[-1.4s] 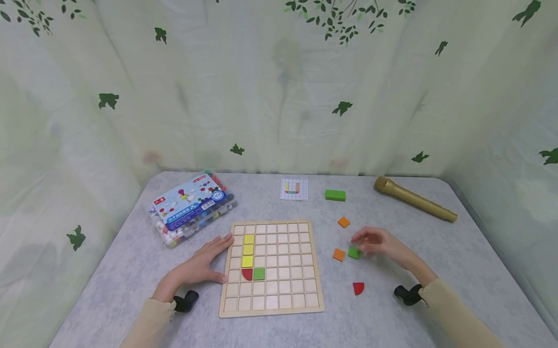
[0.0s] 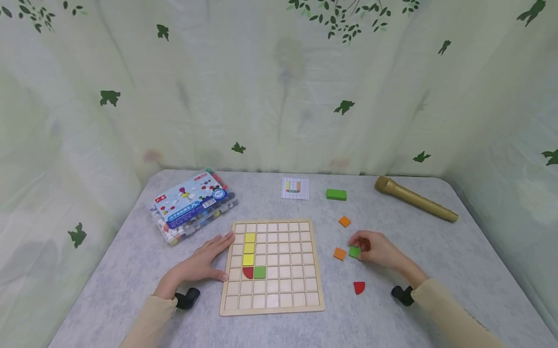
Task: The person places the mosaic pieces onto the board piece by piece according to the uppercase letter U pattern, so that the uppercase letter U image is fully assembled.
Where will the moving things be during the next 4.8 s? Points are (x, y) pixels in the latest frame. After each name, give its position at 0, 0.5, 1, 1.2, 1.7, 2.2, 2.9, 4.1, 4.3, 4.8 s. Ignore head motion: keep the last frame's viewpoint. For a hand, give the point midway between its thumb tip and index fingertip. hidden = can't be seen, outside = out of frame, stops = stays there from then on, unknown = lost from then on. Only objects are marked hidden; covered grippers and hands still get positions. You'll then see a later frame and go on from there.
green square tile: (355, 251) (354, 253) (336, 253) (321, 255) (285, 263) (273, 270) stops
right hand: (345, 251) (345, 250) (326, 250) (312, 252) (278, 260) (263, 266) (269, 261) (341, 267) (347, 274) (348, 285)

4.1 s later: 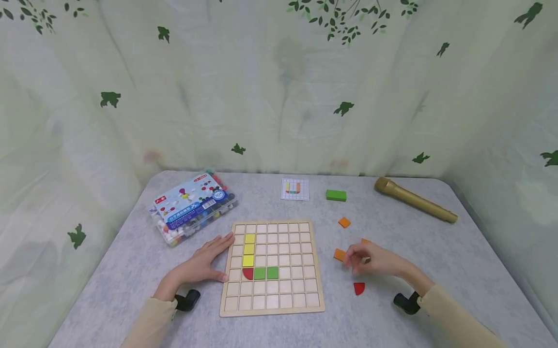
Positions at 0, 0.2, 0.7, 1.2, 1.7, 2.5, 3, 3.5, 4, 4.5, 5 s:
red quarter-circle tile: (359, 288) (359, 288) (358, 288) (356, 286) (336, 272) (292, 270) (284, 272) stops
right hand: (341, 268) (346, 275) (347, 286) (347, 283) (328, 269) (283, 266) (274, 268) (274, 267) (297, 251) (329, 243) (332, 251)

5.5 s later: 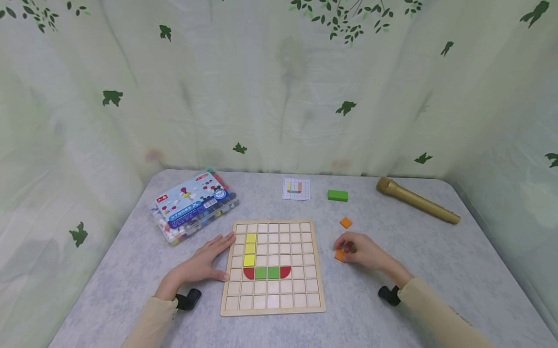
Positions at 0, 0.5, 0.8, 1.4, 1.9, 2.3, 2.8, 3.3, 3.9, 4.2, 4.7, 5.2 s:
orange square tile: (340, 255) (339, 254) (329, 253) (300, 255) (286, 256) stops
right hand: (331, 253) (331, 251) (320, 249) (292, 251) (278, 254) (277, 256) (278, 256) (293, 242) (334, 219) (339, 219) stops

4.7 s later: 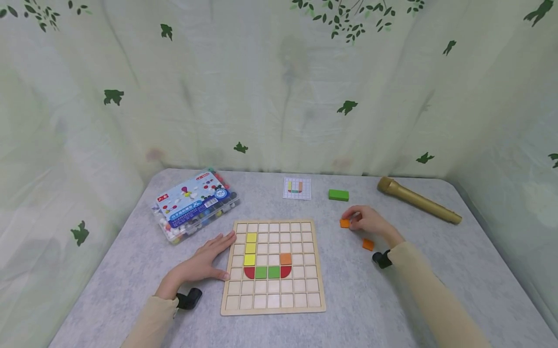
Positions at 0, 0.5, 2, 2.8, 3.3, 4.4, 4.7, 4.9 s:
orange square tile: (345, 223) (345, 225) (290, 242) (287, 248) stops
right hand: (338, 222) (339, 223) (284, 238) (282, 244) (282, 251) (358, 228) (362, 235) (360, 239)

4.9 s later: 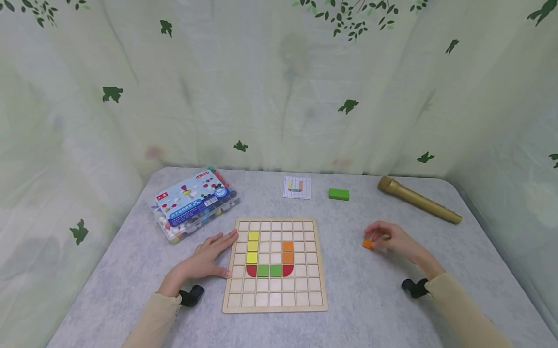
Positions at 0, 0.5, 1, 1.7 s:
orange square tile: (368, 245) (368, 244) (357, 242) hidden
right hand: (361, 239) (359, 242) (348, 241) unknown

